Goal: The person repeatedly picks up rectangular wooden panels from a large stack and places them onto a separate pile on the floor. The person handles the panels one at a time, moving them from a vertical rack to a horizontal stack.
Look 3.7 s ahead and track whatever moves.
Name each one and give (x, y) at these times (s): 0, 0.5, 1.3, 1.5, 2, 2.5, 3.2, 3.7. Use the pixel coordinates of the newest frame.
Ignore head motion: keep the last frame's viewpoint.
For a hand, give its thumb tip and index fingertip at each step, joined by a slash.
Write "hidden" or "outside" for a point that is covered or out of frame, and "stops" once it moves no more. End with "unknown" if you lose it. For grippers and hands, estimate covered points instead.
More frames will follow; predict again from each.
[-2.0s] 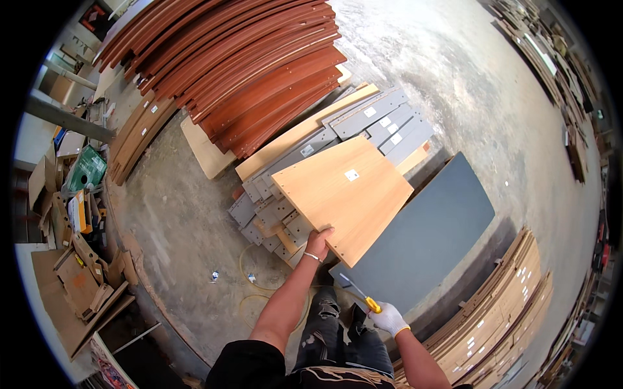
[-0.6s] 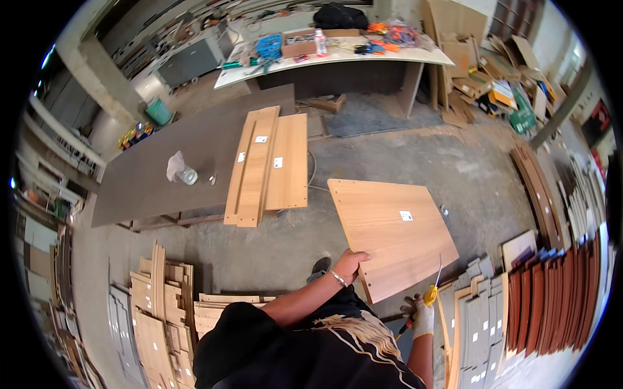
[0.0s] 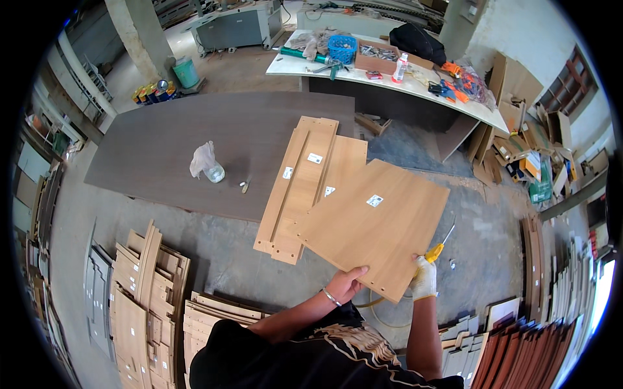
wide light wooden panel: (375, 224) (415, 252) (416, 285) (416, 284) (415, 284) (424, 282) (339, 198) (311, 193)
yellow air blow gun: (434, 253) (475, 276) (473, 316) (472, 314) (470, 313) (478, 314) (419, 243) (367, 249)
light wooden plank: (307, 187) (308, 183) (332, 186) (329, 188) (328, 190) (328, 190) hidden hidden
narrow light wooden strip: (283, 183) (283, 183) (283, 183) (283, 183) (307, 184) (345, 191) hidden hidden
left hand: (366, 268)/(371, 259) (309, 226)/(298, 206) (335, 225)/(319, 211) (325, 216)/(310, 204) (307, 208)/(301, 201) (347, 216)/(342, 204) (287, 227)/(284, 239) (258, 212)/(254, 222)
right hand: (416, 254)/(417, 248) (457, 277)/(455, 273) (456, 316)/(456, 309) (456, 314)/(454, 308) (452, 313)/(452, 306) (459, 317)/(464, 307) (403, 249)/(403, 241) (358, 258)/(360, 256)

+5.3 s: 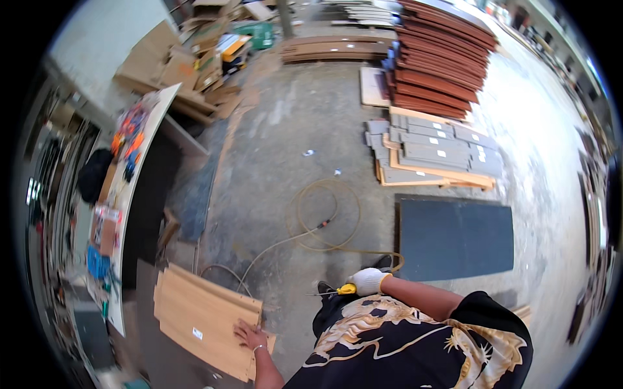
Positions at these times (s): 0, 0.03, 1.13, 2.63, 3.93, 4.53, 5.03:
yellow air blow gun: (346, 290) (349, 287) (421, 227) (424, 197) (422, 202) (418, 199) (415, 197)
grey drilled plank: hidden hidden (442, 148) (444, 146) (443, 135) (446, 146) (446, 147)
left hand: (260, 327)/(238, 322) (258, 327)/(236, 322) (409, 196)/(405, 203) (413, 169)/(417, 154) (419, 156)/(425, 140) (425, 170)/(428, 154) (420, 168)/(413, 156)
right hand: (355, 291)/(351, 287) (359, 288)/(354, 284) (426, 231)/(423, 234) (422, 194)/(421, 199) (419, 200)/(418, 203) (416, 196)/(414, 201) (413, 194)/(411, 200)

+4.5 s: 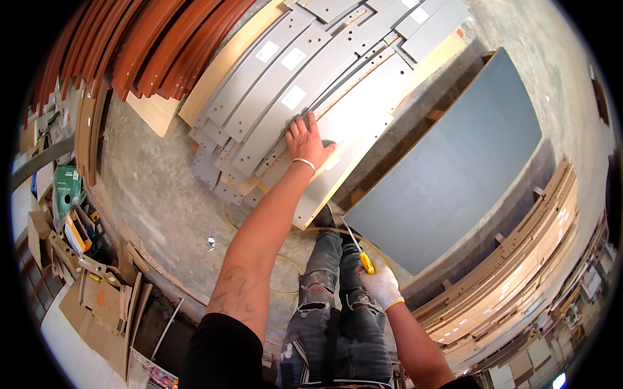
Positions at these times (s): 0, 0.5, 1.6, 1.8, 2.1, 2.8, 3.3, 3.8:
yellow air blow gun: (366, 263) (359, 263) (365, 263) (365, 261) (366, 262) (364, 263) (351, 280) (348, 282)
grey drilled plank: (329, 119) (330, 116) (344, 118) (338, 118) (347, 120) (310, 229) (284, 267) (261, 256)
grey drilled plank: hidden hidden hidden hidden hidden (220, 210) (214, 247) (199, 255)
left hand: (331, 148)/(308, 113) (322, 155)/(291, 142) (278, 186)/(264, 180) (279, 179)/(267, 170) (314, 142)/(299, 124) (274, 187)/(273, 177) (261, 235)/(255, 226) (248, 229)/(231, 219)
right hand: (359, 272)/(363, 270) (352, 271)/(358, 271) (360, 271)/(364, 271) (360, 269)/(365, 270) (361, 268)/(365, 269) (362, 271)/(368, 270) (351, 287)/(356, 284) (349, 291)/(353, 287)

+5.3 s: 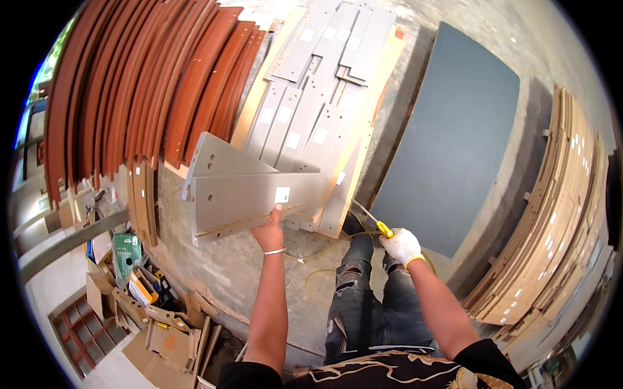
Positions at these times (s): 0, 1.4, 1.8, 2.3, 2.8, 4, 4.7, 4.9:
yellow air blow gun: (384, 230) (373, 382) (373, 387) (380, 372) (382, 369) (396, 366) (412, 297) (439, 253)
grey drilled plank: (263, 197) outside outside outside outside outside hidden hidden
grey drilled plank: (234, 161) outside outside outside outside outside hidden hidden
left hand: (278, 205)/(267, 201) outside outside outside outside outside (329, 303)/(338, 304) (346, 271)/(349, 271)
right hand: (383, 237)/(389, 240) (381, 383)/(383, 379) (383, 387)/(385, 382) (388, 374)/(390, 368) (390, 371)/(392, 365) (401, 370)/(402, 362) (426, 305)/(425, 298) (443, 269)/(444, 268)

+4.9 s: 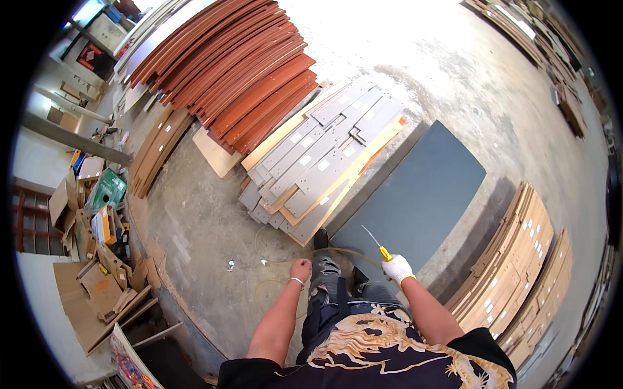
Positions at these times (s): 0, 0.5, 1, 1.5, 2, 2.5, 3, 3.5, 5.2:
yellow air blow gun: (385, 253) (351, 254) (345, 242) (340, 238) (336, 234) (335, 237) (334, 237) (334, 239) (336, 249)
narrow grey drilled plank: (304, 163) (304, 163) (316, 165) (305, 159) (313, 155) (321, 162) (313, 162) stops
narrow grey drilled plank: (295, 154) (295, 154) (295, 154) (301, 156) (307, 159) (314, 162) (310, 160) stops
left hand: (311, 260)/(312, 262) (306, 206)/(302, 197) (312, 185)/(303, 173) (302, 174)/(293, 160) (311, 171)/(300, 163) (315, 183)/(310, 174) (306, 178)/(302, 168) (312, 176)/(306, 158) (303, 170)/(297, 160)
right hand: (386, 264)/(387, 267) (346, 256)/(352, 260) (340, 242)/(344, 247) (334, 237)/(340, 243) (330, 234)/(337, 240) (330, 236)/(337, 243) (330, 236)/(336, 243) (330, 238)/(337, 246) (333, 248)/(339, 255)

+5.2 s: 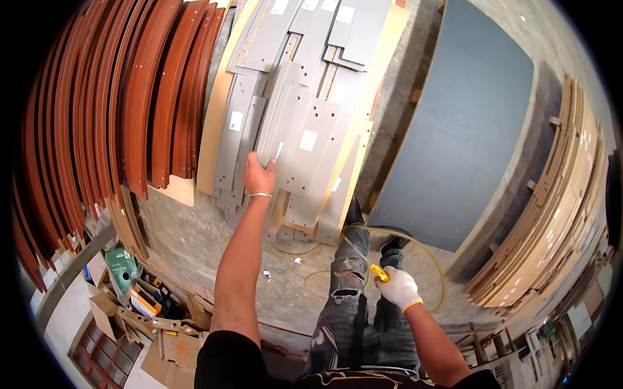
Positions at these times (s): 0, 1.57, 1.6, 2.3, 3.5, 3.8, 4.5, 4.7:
yellow air blow gun: (379, 272) (393, 343) (399, 346) (403, 362) (411, 363) (412, 364) (405, 357) (405, 331)
narrow grey drilled plank: (277, 141) (329, 344) (330, 349) outside (387, 382) (386, 377) hidden hidden
narrow grey drilled plank: (270, 139) hidden hidden hidden (395, 382) (393, 380) hidden hidden
left hand: (272, 162)/(255, 152) (334, 352)/(334, 345) (335, 356)/(334, 351) (393, 387)/(394, 388) (388, 379)/(388, 383) (384, 376)/(386, 380) (366, 351)/(371, 347) (342, 340)/(350, 337)
right hand: (376, 278)/(386, 278) (400, 346)/(402, 338) (403, 349)/(404, 341) (411, 363)/(411, 357) (416, 365)/(413, 360) (417, 366)/(414, 361) (415, 358)/(413, 349) (419, 336)/(420, 328)

